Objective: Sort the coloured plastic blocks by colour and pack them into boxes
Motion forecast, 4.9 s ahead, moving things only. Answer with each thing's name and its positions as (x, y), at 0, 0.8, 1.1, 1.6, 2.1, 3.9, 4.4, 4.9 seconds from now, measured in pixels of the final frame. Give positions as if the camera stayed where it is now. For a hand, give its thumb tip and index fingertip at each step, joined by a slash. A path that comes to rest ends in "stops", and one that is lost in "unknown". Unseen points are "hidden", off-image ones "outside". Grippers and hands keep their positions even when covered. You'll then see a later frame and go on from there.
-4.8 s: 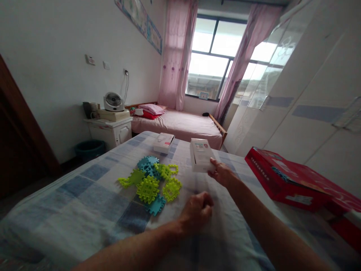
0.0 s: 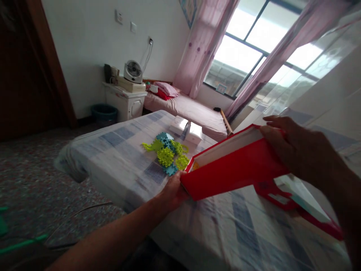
open red box base: (232, 164) (198, 141) (198, 134) (202, 146) (221, 156) (289, 189) (266, 148) (270, 149)
left hand: (189, 174)/(197, 172) (184, 162)/(194, 157) (181, 160)/(191, 156) (186, 166)/(196, 161) (189, 169)/(200, 166) unknown
right hand: (266, 130)/(262, 124) (207, 97)/(216, 99) (207, 95)/(218, 92) (212, 106)/(222, 101) (229, 111)/(234, 107) (299, 212)/(297, 215) (236, 153)/(235, 154) (247, 155)/(254, 150)

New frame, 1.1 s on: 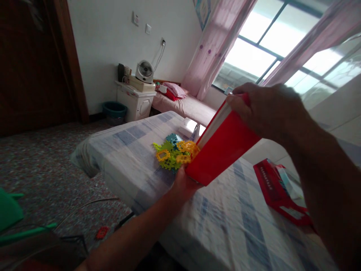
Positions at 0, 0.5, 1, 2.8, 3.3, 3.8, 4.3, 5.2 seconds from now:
open red box base: (223, 142) (228, 156) (254, 170) (323, 210) (290, 161) (296, 162) stops
shallow white box lid: (290, 186) (290, 186) (290, 186) (290, 186) (290, 186) (290, 186) (340, 207) (234, 138)
left hand: (192, 164)/(202, 161) (196, 170)/(207, 167) (200, 174)/(211, 172) unknown
right hand: (229, 101)/(238, 99) (233, 113)/(242, 107) (250, 119)/(254, 115) (325, 234)/(320, 236) (248, 161)/(247, 162) (260, 164)/(268, 159) (299, 195)/(296, 195) (214, 143)/(217, 143)

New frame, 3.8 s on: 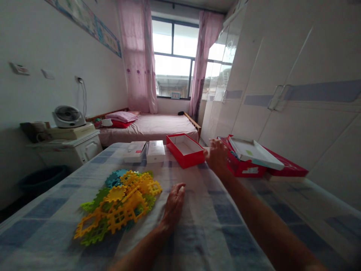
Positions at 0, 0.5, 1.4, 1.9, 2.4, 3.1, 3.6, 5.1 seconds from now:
open red box base: (185, 150) (185, 150) (185, 150) (185, 150) (188, 156) (193, 157) (211, 131) (179, 148)
shallow white box lid: (254, 154) (258, 152) (166, 143) (181, 144) stops
right hand: (206, 150)/(209, 141) (244, 155)/(243, 156) (155, 157)/(159, 155) (179, 155)/(181, 146) (198, 156)/(205, 149) (204, 158)/(203, 153) (222, 143)/(221, 139) (247, 161)/(244, 157)

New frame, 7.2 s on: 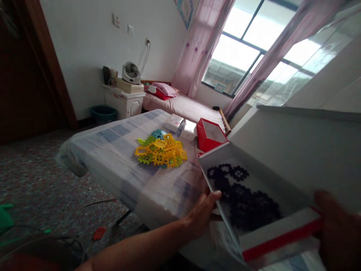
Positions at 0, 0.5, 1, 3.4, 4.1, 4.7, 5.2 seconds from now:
red shoebox with hinged lid: (265, 188) (219, 148) (204, 139) (276, 170) (247, 160) stops
bunch of purple plastic blocks: (243, 196) (209, 156) (185, 146) (171, 153) stops
left hand: (220, 193)/(224, 191) (201, 171)/(207, 165) (195, 160)/(200, 156) (221, 176)/(222, 182) stops

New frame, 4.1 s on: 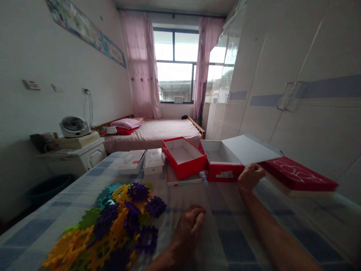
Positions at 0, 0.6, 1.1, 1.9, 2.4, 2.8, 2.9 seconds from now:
flat red lid with white pattern: (298, 175) (298, 175) (298, 175) (298, 173) (315, 171) (278, 165) (270, 170)
right hand: (252, 165)/(249, 165) (193, 166)/(191, 162) (218, 172)/(216, 165) (297, 178)/(302, 183) (311, 185)/(315, 187) (267, 183)/(273, 177) (262, 187)/(263, 178)

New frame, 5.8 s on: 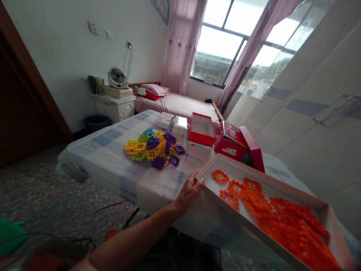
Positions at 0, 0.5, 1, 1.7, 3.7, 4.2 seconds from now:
shallow beige box tray: (271, 211) (226, 141) (200, 127) (192, 131) (303, 198) hidden
bunch of orange plastic blocks: (274, 215) (194, 152) (169, 156) (168, 159) stops
left hand: (204, 178)/(204, 171) (182, 167)/(183, 163) (177, 160)/(182, 159) (180, 162)/(186, 161) (203, 181)/(205, 181) (199, 180)/(203, 178)

